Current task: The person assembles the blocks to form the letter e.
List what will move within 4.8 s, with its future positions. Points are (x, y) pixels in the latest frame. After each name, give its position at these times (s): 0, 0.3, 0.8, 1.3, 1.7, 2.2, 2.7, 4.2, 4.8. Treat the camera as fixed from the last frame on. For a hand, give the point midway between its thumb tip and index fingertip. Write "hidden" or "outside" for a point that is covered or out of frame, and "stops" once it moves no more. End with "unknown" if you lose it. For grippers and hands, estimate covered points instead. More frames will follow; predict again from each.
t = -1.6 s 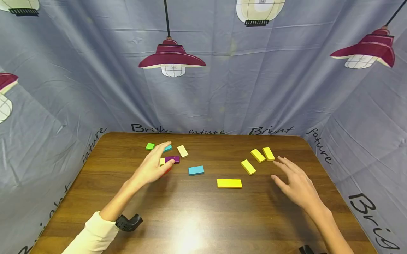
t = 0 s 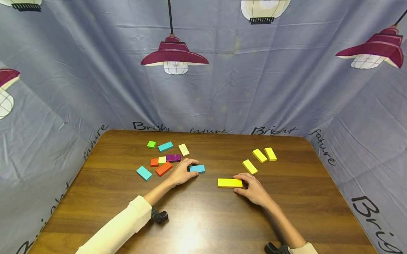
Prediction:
long yellow block: (230, 183) (230, 183) (230, 180) (230, 178) (229, 177) (227, 174) (225, 170) stops
left hand: (202, 169) (203, 170) (204, 171) (209, 170) stops
right hand: (238, 184) (236, 184) (235, 182) (236, 179) (235, 179) (233, 176) (231, 171) stops

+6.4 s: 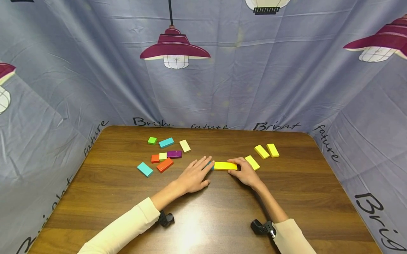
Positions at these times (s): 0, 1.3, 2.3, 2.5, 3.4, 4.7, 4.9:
short yellow block: (252, 162) (252, 162) (251, 163) (250, 163) (248, 160) (237, 155) (237, 155)
right hand: (232, 167) (247, 160) (255, 163) (254, 164) (251, 160) (243, 154) (243, 154)

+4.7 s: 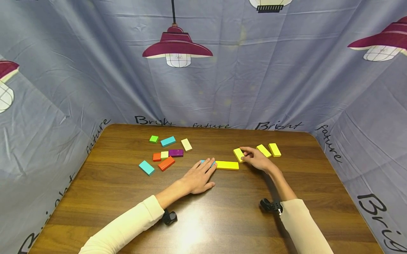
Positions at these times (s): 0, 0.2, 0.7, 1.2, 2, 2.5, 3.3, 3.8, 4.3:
right hand: (245, 153) (245, 154) (243, 154) (242, 155) (242, 155) (242, 155) (251, 151) (269, 149) (270, 154)

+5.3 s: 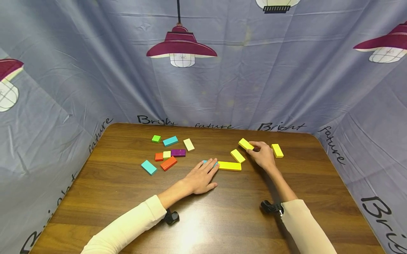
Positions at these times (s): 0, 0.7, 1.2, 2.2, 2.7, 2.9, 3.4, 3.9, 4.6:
short yellow block: (246, 145) (231, 143) (226, 144) stops
right hand: (253, 147) (237, 144) (233, 145) stops

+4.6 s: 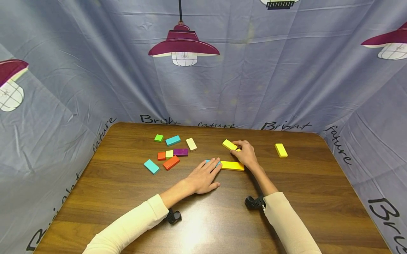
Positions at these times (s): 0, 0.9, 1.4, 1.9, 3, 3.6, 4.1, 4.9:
short yellow block: (281, 150) (280, 148) (281, 150) (278, 151) (231, 134) (216, 137) (215, 139) (215, 140)
right hand: (236, 147) (282, 146) (287, 152) (285, 153) (238, 135) (223, 136) (223, 139) (222, 140)

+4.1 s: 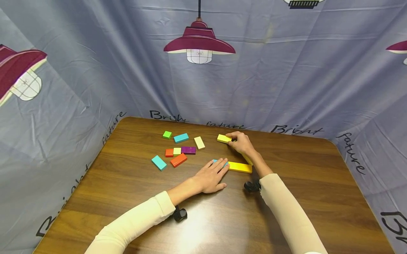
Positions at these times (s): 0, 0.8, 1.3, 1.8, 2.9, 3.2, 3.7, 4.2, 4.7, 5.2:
right hand: (232, 139) (231, 141) (231, 141) (231, 141) (240, 136) (248, 140) (253, 155) unknown

